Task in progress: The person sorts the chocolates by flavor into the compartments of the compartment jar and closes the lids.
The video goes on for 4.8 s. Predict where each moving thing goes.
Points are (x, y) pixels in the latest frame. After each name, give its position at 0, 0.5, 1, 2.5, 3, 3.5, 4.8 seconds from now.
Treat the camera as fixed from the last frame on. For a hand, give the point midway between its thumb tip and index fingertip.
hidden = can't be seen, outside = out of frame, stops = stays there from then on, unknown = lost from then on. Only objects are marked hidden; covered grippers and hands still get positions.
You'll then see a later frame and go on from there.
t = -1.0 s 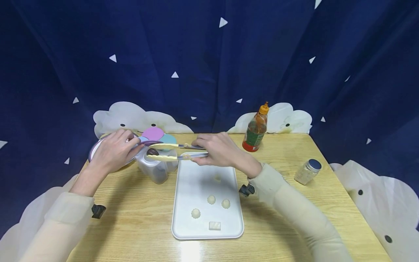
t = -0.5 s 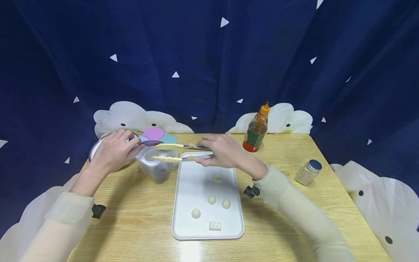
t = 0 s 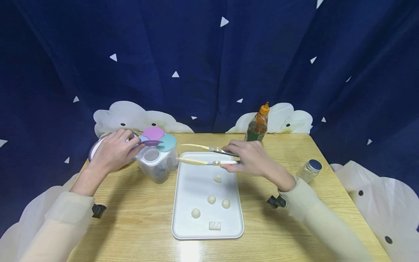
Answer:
yellow-tipped metal tongs: (216, 156) (245, 168) (265, 173) (270, 182) (275, 182) stops
left hand: (143, 143) (143, 144) (143, 144) (143, 144) (142, 144) (141, 146) (146, 157)
right hand: (224, 159) (252, 171) (271, 177) (274, 181) (229, 167) (188, 154) (159, 156)

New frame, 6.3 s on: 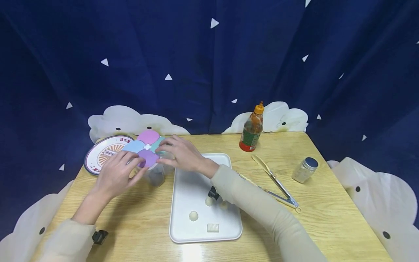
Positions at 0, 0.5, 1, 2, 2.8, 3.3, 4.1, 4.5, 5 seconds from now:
left hand: (146, 164) (154, 161) (144, 163) (135, 161) (136, 162) (139, 163) (138, 158) (136, 152) (136, 146)
right hand: (158, 158) (164, 149) (163, 156) (160, 163) (155, 162) (151, 163) (152, 158) (156, 152) (156, 146)

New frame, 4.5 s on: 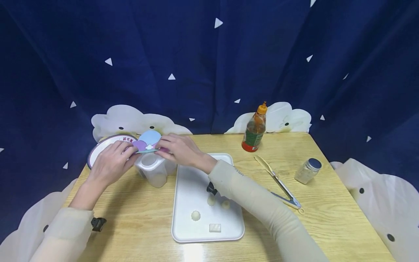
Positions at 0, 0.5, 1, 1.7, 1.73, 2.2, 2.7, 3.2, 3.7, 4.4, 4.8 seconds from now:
yellow-tipped metal tongs: (272, 183) (272, 183) (272, 183) (272, 183) (272, 183) (272, 183) (272, 183) (267, 184) (266, 181) (258, 182) (247, 187)
right hand: (158, 151) (159, 146) (162, 145) (219, 161) (223, 162) (265, 174) (279, 186) (276, 189) (277, 186) (270, 185) (260, 191)

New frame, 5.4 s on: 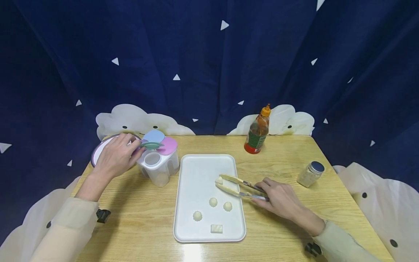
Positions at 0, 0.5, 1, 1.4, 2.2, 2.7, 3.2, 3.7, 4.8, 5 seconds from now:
yellow-tipped metal tongs: (244, 189) (242, 188) (226, 181) (216, 175) (185, 160) (184, 160) (201, 166) (218, 182) (226, 208) (226, 208)
white chocolate: (219, 180) (218, 180) (198, 172) (184, 168) (153, 155) (158, 179) hidden hidden hidden hidden
right hand: (256, 193) (254, 192) (238, 184) (226, 178) (197, 162) (195, 162) (213, 169) (230, 184) (236, 208) (236, 208)

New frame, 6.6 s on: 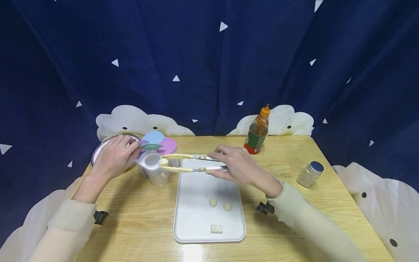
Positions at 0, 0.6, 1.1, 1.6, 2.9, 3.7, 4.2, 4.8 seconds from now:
yellow-tipped metal tongs: (198, 164) (184, 157) (183, 156) (191, 160) (243, 190) (240, 201) (237, 200) (220, 180)
round white chocolate: (164, 162) (152, 156) (157, 167) (162, 178) stops
round white chocolate: (213, 202) (213, 202) (213, 202) (213, 202) (213, 202) (213, 202) (209, 201) (188, 179)
right hand: (210, 166) (196, 159) (194, 158) (203, 162) (253, 191) (251, 200) (248, 199) (231, 183)

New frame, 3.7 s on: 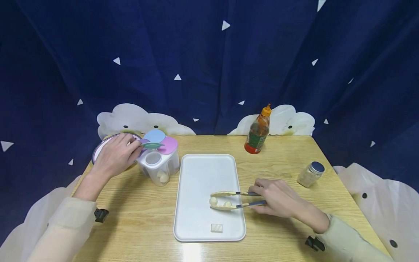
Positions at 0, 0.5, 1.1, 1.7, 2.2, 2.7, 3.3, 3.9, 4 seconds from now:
yellow-tipped metal tongs: (241, 200) (238, 199) (221, 179) (196, 162) (186, 156) (184, 156) (204, 163) (243, 177) (247, 181)
round white chocolate: (213, 201) (210, 200) (189, 178) (164, 160) (154, 155) hidden hidden hidden hidden
right hand: (252, 200) (248, 199) (232, 182) (209, 163) (198, 157) (196, 157) (216, 165) (253, 180) (258, 183)

